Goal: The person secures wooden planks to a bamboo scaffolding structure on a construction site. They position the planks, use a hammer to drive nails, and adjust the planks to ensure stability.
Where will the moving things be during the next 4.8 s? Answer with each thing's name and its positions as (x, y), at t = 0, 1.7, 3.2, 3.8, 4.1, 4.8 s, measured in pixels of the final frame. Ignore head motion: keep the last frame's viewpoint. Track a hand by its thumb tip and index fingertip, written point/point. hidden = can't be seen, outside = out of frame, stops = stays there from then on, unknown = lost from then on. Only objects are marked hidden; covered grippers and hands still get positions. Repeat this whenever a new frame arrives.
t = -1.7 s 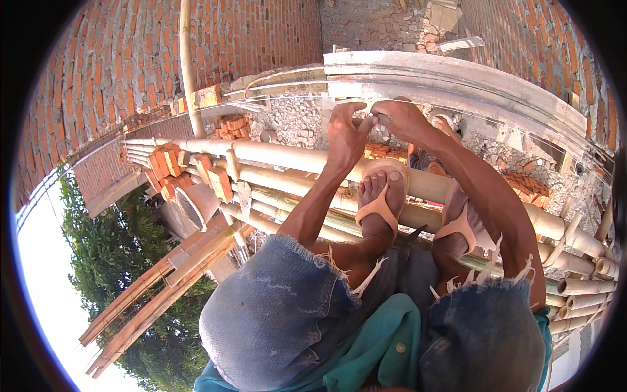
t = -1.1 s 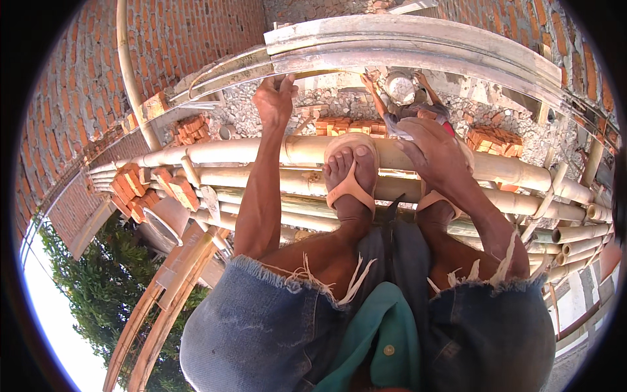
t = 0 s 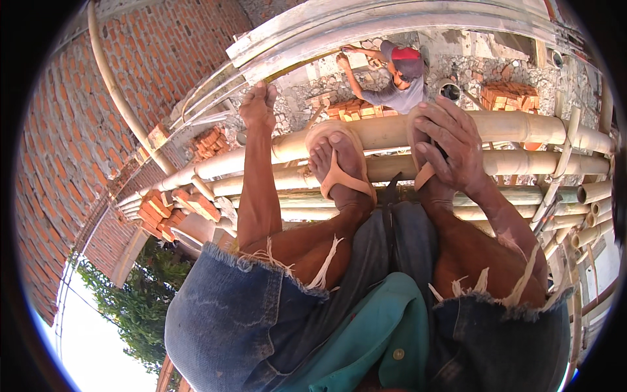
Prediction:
yellow tape measure: (301, 63) (285, 74) (280, 73) stops

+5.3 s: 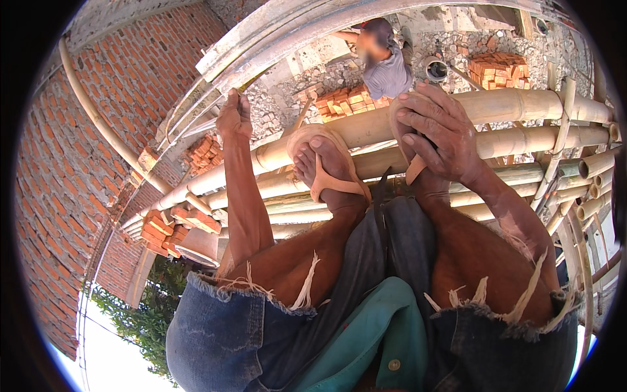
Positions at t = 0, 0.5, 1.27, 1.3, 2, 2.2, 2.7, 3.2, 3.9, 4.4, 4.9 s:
yellow tape measure: (255, 79) (255, 80) (254, 79) (255, 79) (255, 80) (254, 81) (259, 80) (261, 80) (313, 55) hidden hidden
long pale wooden plank: (349, 15) (349, 15) (349, 15) (349, 15) (349, 15) (349, 15) (349, 15) (349, 15) (349, 15) (349, 15) (335, 17)
left hand: (230, 91)/(235, 91) (230, 91)/(235, 91) (230, 91)/(234, 91) (230, 91)/(235, 91) (230, 91)/(235, 91) (230, 91)/(235, 91) (239, 92)/(242, 90) (251, 87)/(255, 87) (315, 66)/(316, 75) (295, 59)/(297, 58) (246, 72)/(256, 59)

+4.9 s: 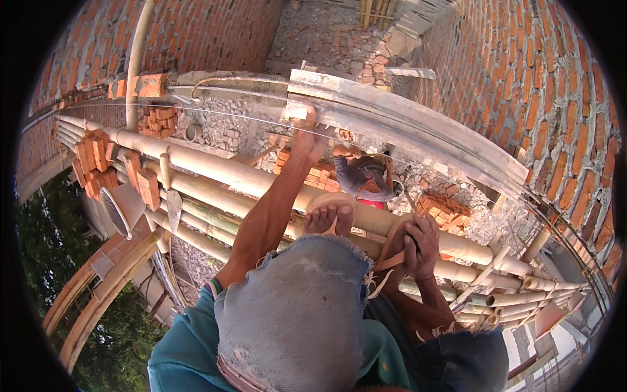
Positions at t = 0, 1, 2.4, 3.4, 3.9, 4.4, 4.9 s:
long pale wooden plank: (411, 140) (429, 152) (434, 153) (434, 149) (428, 144) (415, 142) (416, 143)
left hand: (309, 107)/(317, 102) (289, 103)/(298, 95) (291, 102)/(303, 99) (292, 101)/(303, 102) (292, 101)/(305, 97) (302, 112)/(303, 113) (303, 113)/(302, 114)
right hand: (408, 237)/(409, 226) (501, 189)/(494, 177) (499, 186)/(490, 180) (490, 200)/(498, 197) (497, 199)/(509, 193) (509, 191)/(512, 195) (507, 194)/(511, 195)

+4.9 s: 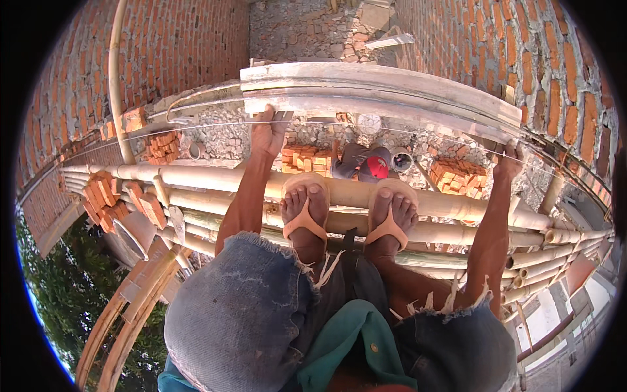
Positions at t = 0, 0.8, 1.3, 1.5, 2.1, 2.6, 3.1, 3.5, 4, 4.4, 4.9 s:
left hand: (269, 106)/(269, 108) (253, 105)/(259, 102) (251, 106)/(257, 103) (252, 105)/(259, 103) (253, 109)/(260, 109) (254, 112)/(261, 112) (285, 125)/(285, 119) (329, 102)/(332, 77) (335, 100)/(335, 90) (186, 119)/(191, 121) (176, 112)/(179, 116)
right hand: (508, 142)/(513, 142) (505, 143)/(506, 141) (504, 144)/(505, 144) (502, 143)/(507, 147) (506, 148)/(505, 147) (494, 155)/(497, 153) (444, 177)/(451, 174) (450, 174)/(454, 174) (453, 173)/(454, 171) (456, 171)/(459, 170) (458, 172)/(460, 173)

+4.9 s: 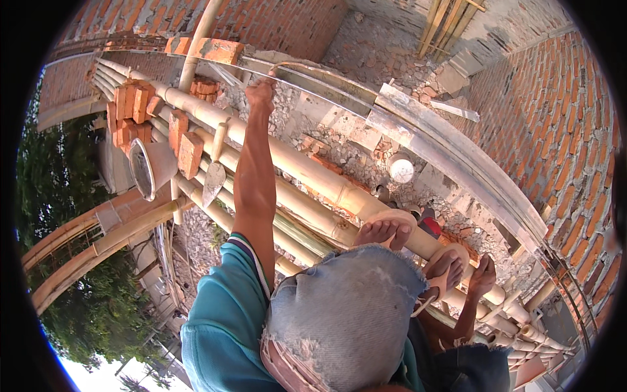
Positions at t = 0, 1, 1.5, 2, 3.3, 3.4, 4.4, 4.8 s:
left hand: (272, 71)/(273, 77) (269, 67)/(267, 73) (266, 68)/(266, 73) (269, 68)/(268, 74) (268, 72)/(268, 80) (264, 75)/(265, 82) (411, 191)/(413, 186) (385, 176)/(386, 169)
right hand: (486, 255)/(485, 256) (444, 175)/(445, 158) (439, 172)/(441, 151) (435, 170)/(439, 150) (441, 174)/(443, 163) (447, 180)/(449, 171) (486, 343)/(486, 338) (491, 270)/(492, 267)

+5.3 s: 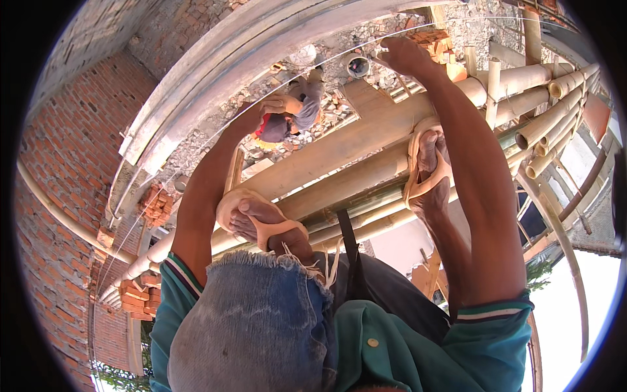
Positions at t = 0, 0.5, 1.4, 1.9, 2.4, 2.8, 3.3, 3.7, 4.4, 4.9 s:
left hand: (266, 110)/(262, 117) (210, 140)/(216, 143) (260, 217)/(235, 212) (269, 213)/(241, 204) (276, 211)/(244, 205) (286, 208)/(248, 208) (265, 195)/(232, 204) (245, 325)/(247, 317) (252, 203)/(245, 209) (269, 188)/(236, 196)
right hand: (380, 55)/(386, 50) (401, 47)/(407, 41) (383, 46)/(383, 41) (380, 41)/(385, 43) (378, 36)/(379, 31) (386, 44)/(384, 39) (463, 115)/(442, 94) (494, 177)/(487, 154) (450, 178)/(450, 159) (426, 168)/(428, 153)

